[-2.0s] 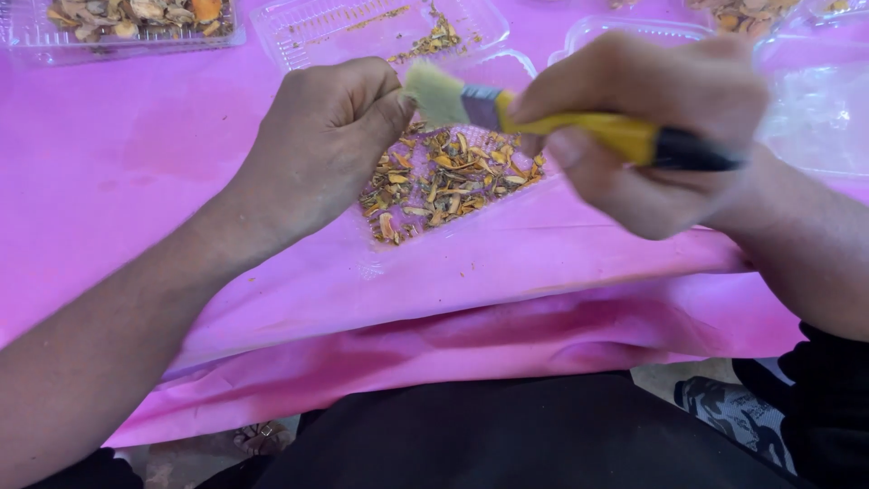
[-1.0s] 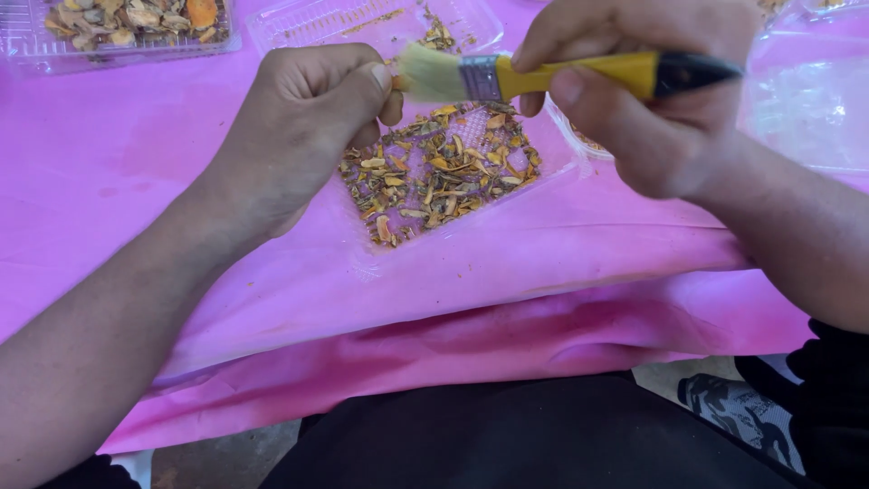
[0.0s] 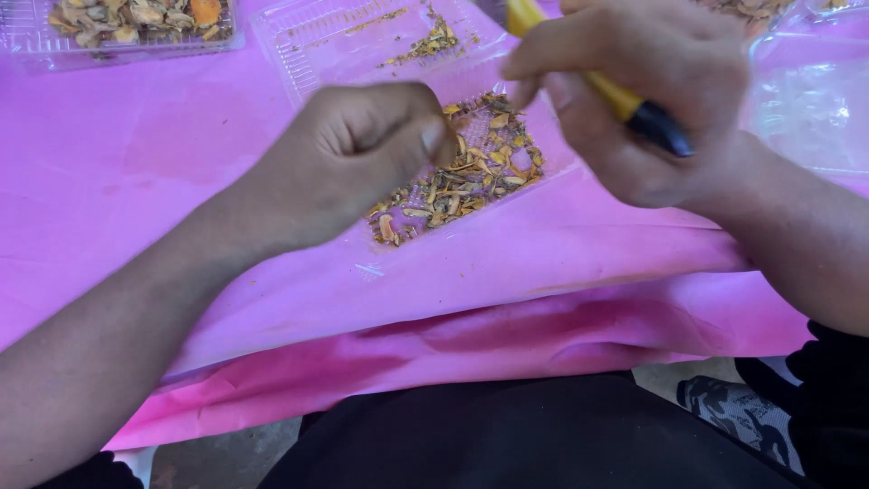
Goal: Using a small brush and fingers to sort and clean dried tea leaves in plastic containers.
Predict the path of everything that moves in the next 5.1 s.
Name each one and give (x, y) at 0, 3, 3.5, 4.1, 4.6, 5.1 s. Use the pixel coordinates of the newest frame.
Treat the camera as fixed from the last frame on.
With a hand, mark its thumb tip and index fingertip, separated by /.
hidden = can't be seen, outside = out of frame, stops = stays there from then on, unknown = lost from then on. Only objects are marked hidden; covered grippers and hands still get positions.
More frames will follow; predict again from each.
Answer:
small yellow and black paintbrush: (587, 71) (654, 37) (579, 142) (545, 113) (601, 64) (601, 51)
left hand: (434, 125)/(445, 169) (436, 185)/(404, 183) (400, 130)/(384, 157) (380, 140)/(401, 152) (407, 149)/(402, 166) (441, 176)/(409, 201)
right hand: (549, 73)/(513, 82) (564, 53)/(589, 72) (523, 144)/(541, 164) (516, 120)/(502, 127) (607, 24)/(573, 60) outside/(583, 30)

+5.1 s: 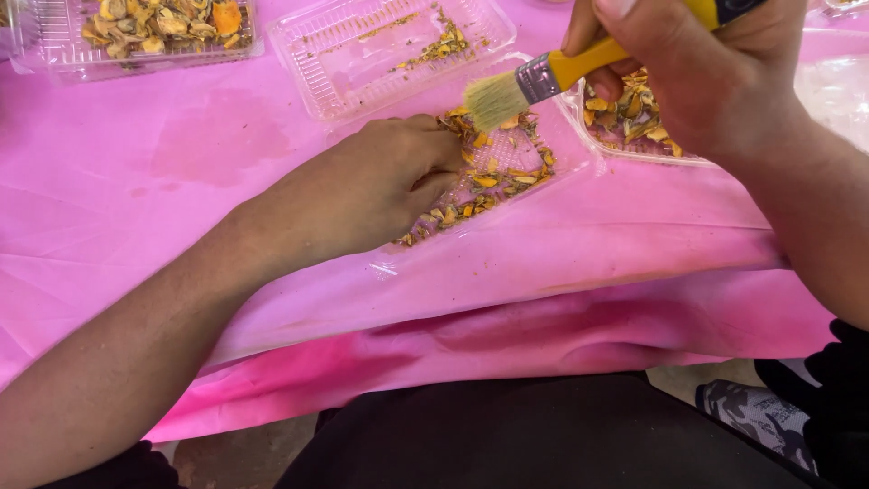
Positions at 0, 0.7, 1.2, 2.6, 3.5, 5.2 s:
small yellow and black paintbrush: (607, 50) (504, 102) (495, 91) (607, 56) (613, 53) hidden
thin yellow-brown dried leaf piece: hidden (454, 139) hidden (422, 80) (430, 79) (439, 116)
left hand: (450, 175)/(419, 200) (470, 157)/(452, 162) (426, 176)/(460, 136) (410, 92)/(378, 120) (414, 86)/(409, 129) (426, 113)/(434, 120)
right hand: outside/(589, 29) (470, 137)/(473, 135) (480, 136)/(471, 125) (595, 30)/(559, 47) (603, 20)/(565, 32) unknown

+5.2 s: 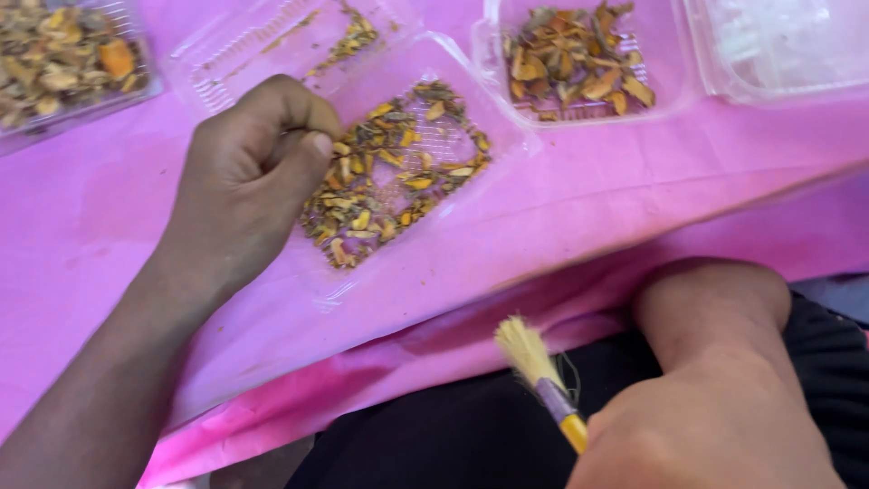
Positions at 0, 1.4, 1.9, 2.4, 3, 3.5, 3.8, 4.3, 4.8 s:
small yellow and black paintbrush: hidden (521, 456) (546, 351) (626, 14) (457, 83) (468, 79) (459, 104) (456, 73) (356, 128)
thin yellow-brown dried leaf piece: (338, 147) (331, 155) hidden hidden (344, 119) (316, 125) (295, 115) (300, 132) (330, 165)
left hand: (324, 146)/(333, 152) (318, 153)/(329, 161) (295, 129)/(301, 119) (314, 146)/(298, 159) (339, 116)/(332, 135) (310, 135)/(287, 137) (291, 123)/(266, 127) (282, 116)/(268, 144) (321, 155)/(292, 195)

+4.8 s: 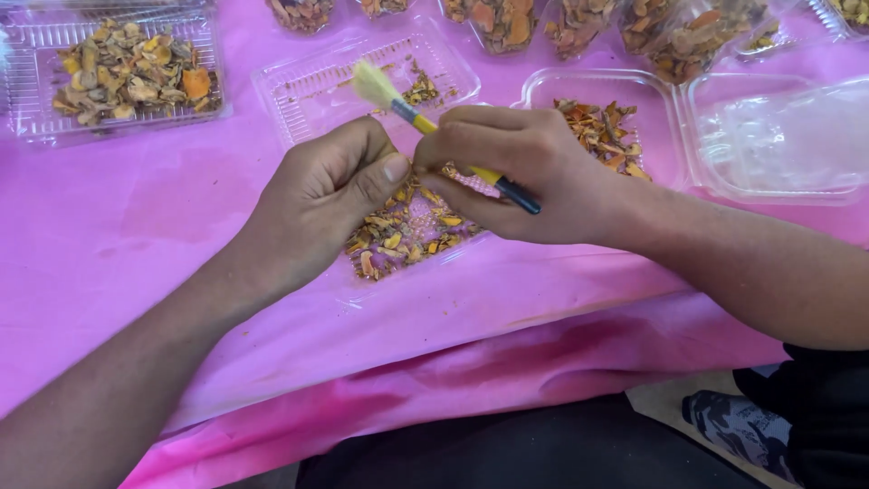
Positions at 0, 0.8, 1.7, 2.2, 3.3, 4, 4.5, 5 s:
small yellow and black paintbrush: (445, 140) (545, 90) outside (576, 112) (502, 166) (493, 180) (486, 172) (502, 175)
left hand: (403, 162)/(370, 192) (374, 131)/(348, 167) (372, 182)/(370, 177) (373, 207)/(342, 227) (395, 199)/(386, 185) (396, 206)/(388, 202) (371, 190)/(380, 189) (380, 206)/(384, 219)
right hand: (422, 177)/(417, 173) (550, 74)/(495, 81) (668, 5)/(743, 31) (548, 105)/(535, 127) (479, 174)/(459, 174) (481, 185)/(461, 186) (477, 186)/(456, 180) (484, 172)/(468, 183)

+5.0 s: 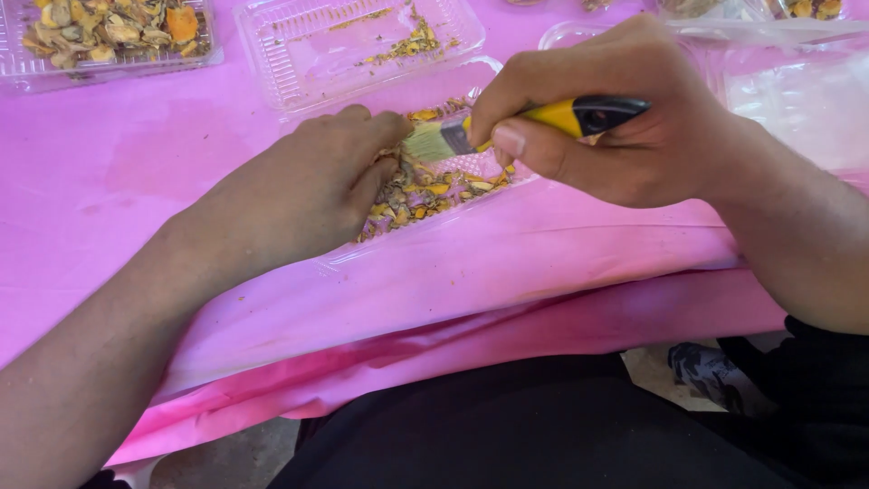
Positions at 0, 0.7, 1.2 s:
small yellow and black paintbrush: (519, 126) (560, 112) (552, 109)
left hand: (380, 161)/(384, 176) (418, 184)/(405, 199) (422, 169)/(419, 191)
right hand: (500, 121)/(480, 134) (532, 76)/(516, 114) (530, 79)/(512, 110)

